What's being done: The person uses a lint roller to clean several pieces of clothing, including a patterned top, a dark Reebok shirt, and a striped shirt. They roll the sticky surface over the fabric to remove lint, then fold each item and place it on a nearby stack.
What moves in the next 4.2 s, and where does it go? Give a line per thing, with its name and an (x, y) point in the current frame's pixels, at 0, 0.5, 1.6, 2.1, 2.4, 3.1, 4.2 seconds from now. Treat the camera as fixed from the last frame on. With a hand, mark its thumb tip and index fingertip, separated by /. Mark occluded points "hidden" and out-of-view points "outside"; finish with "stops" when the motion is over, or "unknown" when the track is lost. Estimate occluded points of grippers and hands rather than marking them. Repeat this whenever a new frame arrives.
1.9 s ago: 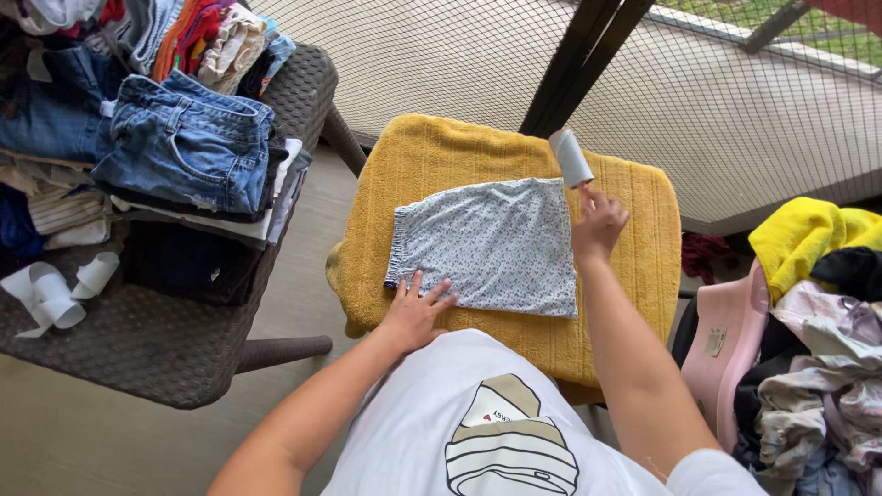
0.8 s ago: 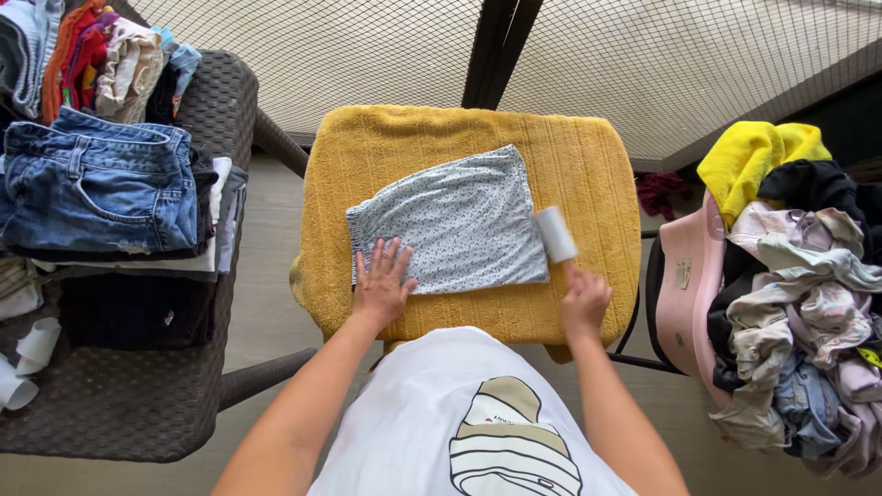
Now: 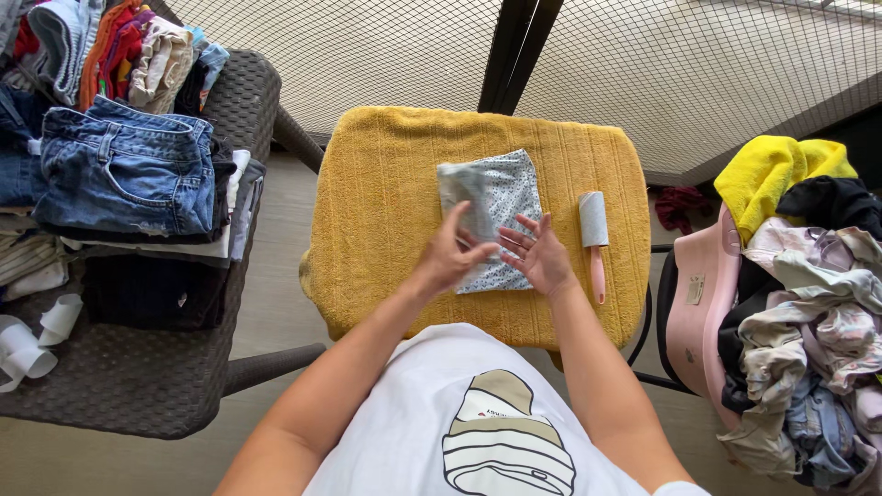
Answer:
light blue patterned shorts: (489, 214) (512, 226) (428, 254) (97, 133) (148, 169) stops
left hand: (490, 248)/(459, 206) (469, 278)/(447, 260) (366, 228)/(379, 220) (9, 153)/(41, 134) (135, 211)/(119, 205) (404, 272)/(406, 260) (669, 302)/(663, 290)
right hand: (551, 216)/(519, 218) (556, 232)/(570, 211) (455, 280)/(449, 261) (190, 159)/(198, 136) (274, 197)/(288, 174) (531, 294)/(536, 286) outside

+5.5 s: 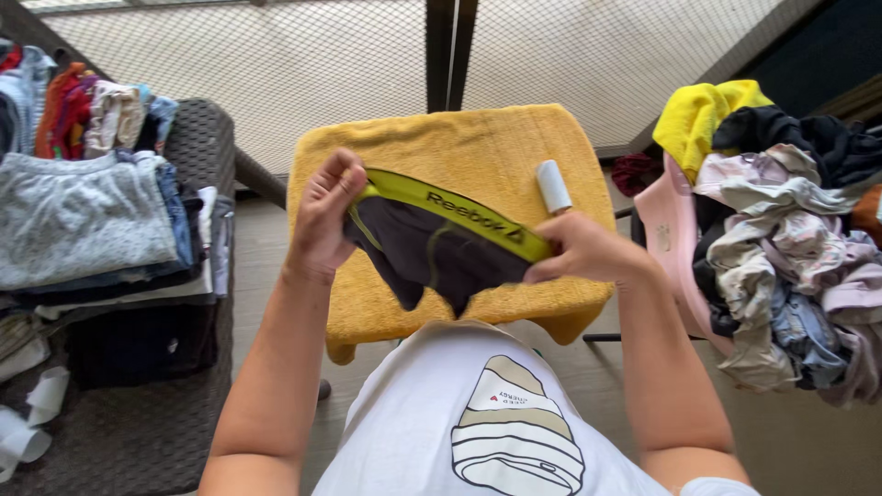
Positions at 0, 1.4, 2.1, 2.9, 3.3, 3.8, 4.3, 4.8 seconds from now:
dark Reebok boxer briefs: (438, 245) (403, 228) (422, 222) (424, 108) (448, 130) (447, 92) (427, 165) (431, 178)
left hand: (356, 172)/(355, 173) (316, 218)/(288, 203) (341, 262)/(345, 249) (321, 136)/(315, 87) (314, 177)/(332, 163) (305, 80)/(308, 77) (332, 220)/(335, 217) (389, 263)/(396, 247)
right hand: (534, 277)/(528, 254) (499, 254)/(468, 231) (521, 252)/(487, 228) (543, 130)/(548, 124) (584, 134)/(577, 129) (576, 66)/(582, 52) (529, 229)/(525, 227) (556, 234)/(572, 215)

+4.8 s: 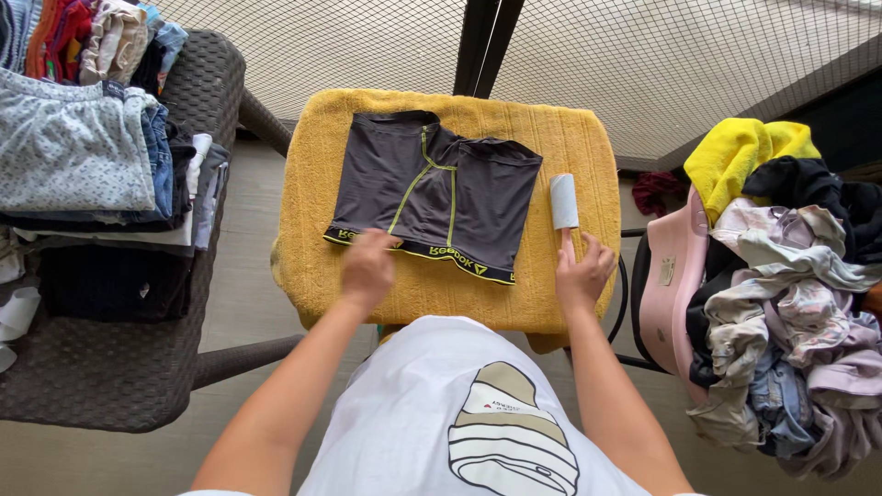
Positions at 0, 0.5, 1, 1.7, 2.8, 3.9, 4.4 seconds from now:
lint roller with pink handle: (565, 219) (506, 261) (581, 145) (557, 123) (460, 211) (441, 85) (366, 139)
dark Reebok boxer briefs: (434, 193) (437, 190) (443, 192) (447, 194) (449, 183) (438, 184) (431, 177)
left hand: (383, 256)/(393, 241) (463, 314)/(482, 273) (468, 289)/(486, 259) (462, 296)/(467, 253) (434, 301)/(434, 247) (403, 282)/(403, 235) (378, 274)/(372, 226)
right hand: (561, 257)/(580, 241) (523, 275)/(516, 263) (586, 181)/(583, 169) (561, 149)/(559, 142) (487, 234)/(475, 229) (477, 121)/(473, 114) (418, 165)/(407, 158)

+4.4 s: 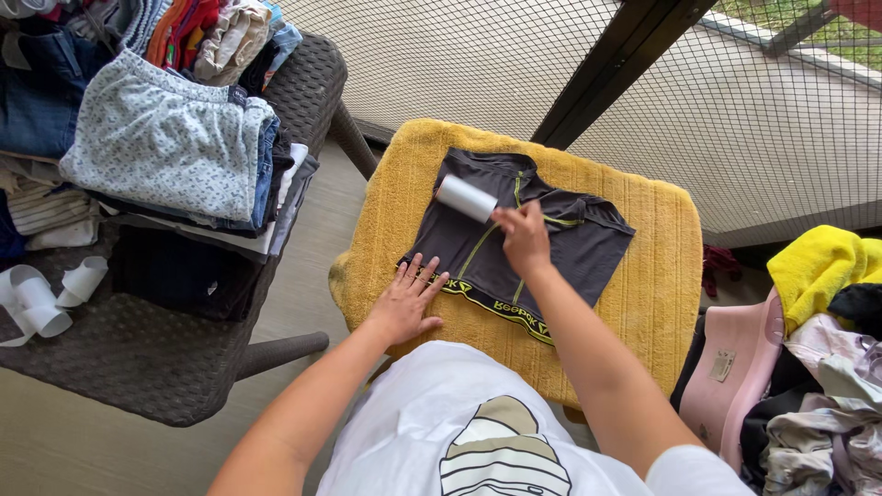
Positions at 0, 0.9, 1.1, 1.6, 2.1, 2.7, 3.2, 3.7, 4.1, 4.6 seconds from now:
lint roller with pink handle: (480, 205) (505, 156) (502, 188) (564, 181) (526, 283) (570, 278) (652, 252) (669, 288) (667, 298) (594, 284)
dark Reebok boxer briefs: (517, 237) (510, 241) (511, 240) (517, 240) (526, 237) (529, 236) (527, 240) (491, 121) (522, 265) (511, 265)
left hand: (443, 323)/(446, 273) (442, 325)/(448, 275) (442, 324)/(453, 281) (444, 327)/(457, 285) (467, 303)/(458, 285) (445, 264)/(421, 233) (440, 239)/(438, 236) (545, 99)/(557, 32) (546, 368)/(585, 338) (512, 329)/(511, 333)
right hand: (505, 221)/(496, 212) (518, 181)/(517, 172) (527, 219)/(523, 209) (578, 203)/(578, 198) (554, 308)/(543, 293) (594, 307)/(586, 295) (653, 278)/(658, 273) (659, 321)/(669, 312) (658, 332)/(668, 320) (612, 314)/(608, 304)

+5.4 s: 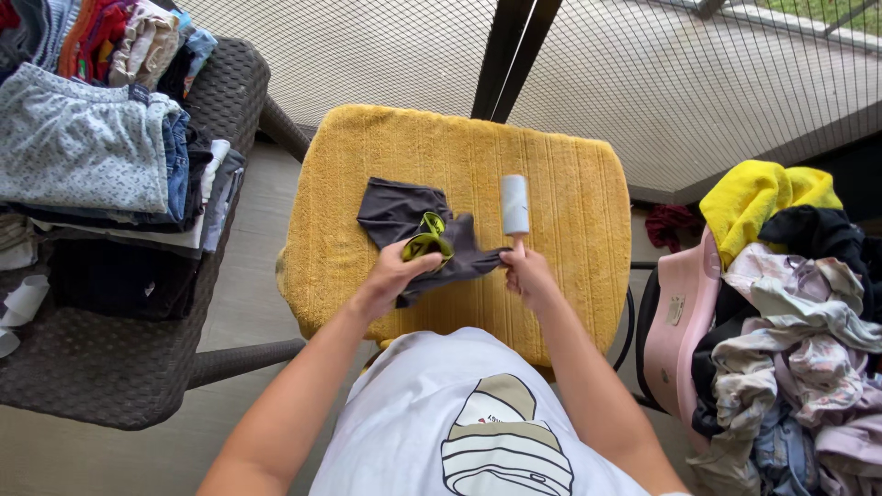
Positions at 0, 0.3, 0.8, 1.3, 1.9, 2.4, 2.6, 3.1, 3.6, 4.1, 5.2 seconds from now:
lint roller with pink handle: (515, 222) (544, 159) (673, 52) (588, 242) (580, 237) (508, 269) (568, 236) (511, 278) (510, 236) (589, 166) (475, 164)
dark Reebok boxer briefs: (430, 237) (426, 237) (456, 88) (482, 212) (484, 209) (485, 208) (483, 208) (483, 207) (487, 207) (492, 209) (494, 197)
left hand: (435, 258)/(440, 252) (396, 216)/(392, 198) (389, 103)/(391, 104) (444, 313)/(458, 299) (442, 333)/(465, 300) (441, 334)/(465, 301) (441, 332)/(465, 301) (441, 332)/(463, 302) (455, 260)/(454, 215) (457, 270)/(435, 210) (432, 205)/(415, 145)
right hand: (503, 255)/(507, 259) (506, 193)/(510, 192) (579, 107)/(596, 105) (579, 266)/(586, 270) (591, 269)/(592, 257) (528, 300)/(521, 283) (586, 264)/(587, 255) (537, 307)/(541, 301) (533, 265)/(528, 262) (595, 191)/(594, 186) (502, 188)/(489, 171)

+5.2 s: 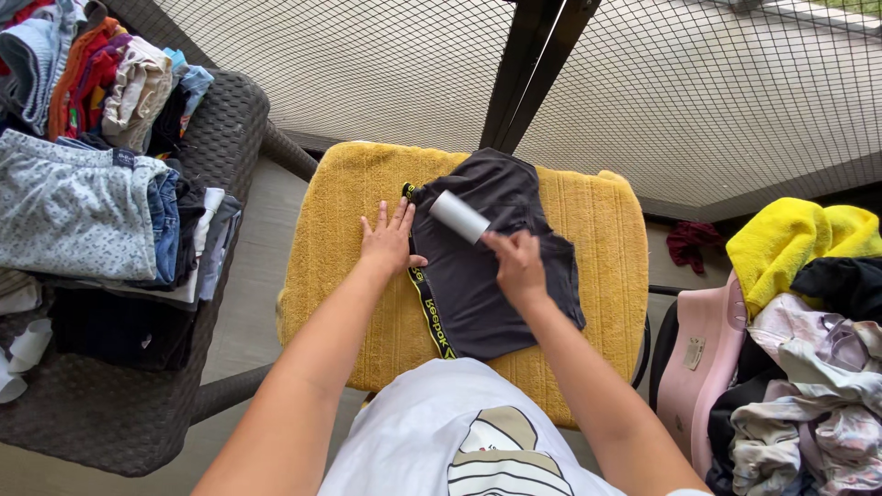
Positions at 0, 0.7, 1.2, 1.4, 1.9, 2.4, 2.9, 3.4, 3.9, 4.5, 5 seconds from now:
lint roller with pink handle: (473, 227) (454, 220) (479, 227) (460, 271) (536, 267) (637, 306) (499, 235) (637, 214) (785, 112) (558, 292) (461, 298)
dark Reebok boxer briefs: (493, 259) (491, 250) (489, 255) (489, 254) (481, 260) (492, 267) (501, 328) (516, 336) (506, 200) (426, 236) (412, 242)
left hand: (427, 267)/(411, 203) (425, 265)/(407, 193) (424, 267)/(406, 194) (422, 267)/(404, 196) (423, 270)/(412, 184) (431, 259)/(417, 201) (476, 266)/(471, 228) (472, 393)/(490, 365) (365, 176)/(372, 170) (337, 310)/(353, 304) (462, 304)/(464, 295)
right hand: (501, 253)/(486, 236) (476, 252)/(466, 234) (499, 259)/(495, 249) (485, 303)/(474, 282) (549, 301)/(547, 291) (635, 332)/(636, 335) (488, 272)/(494, 266) (583, 254)/(585, 248) (696, 158)/(704, 154) (545, 318)/(546, 317) (475, 329)/(466, 335)

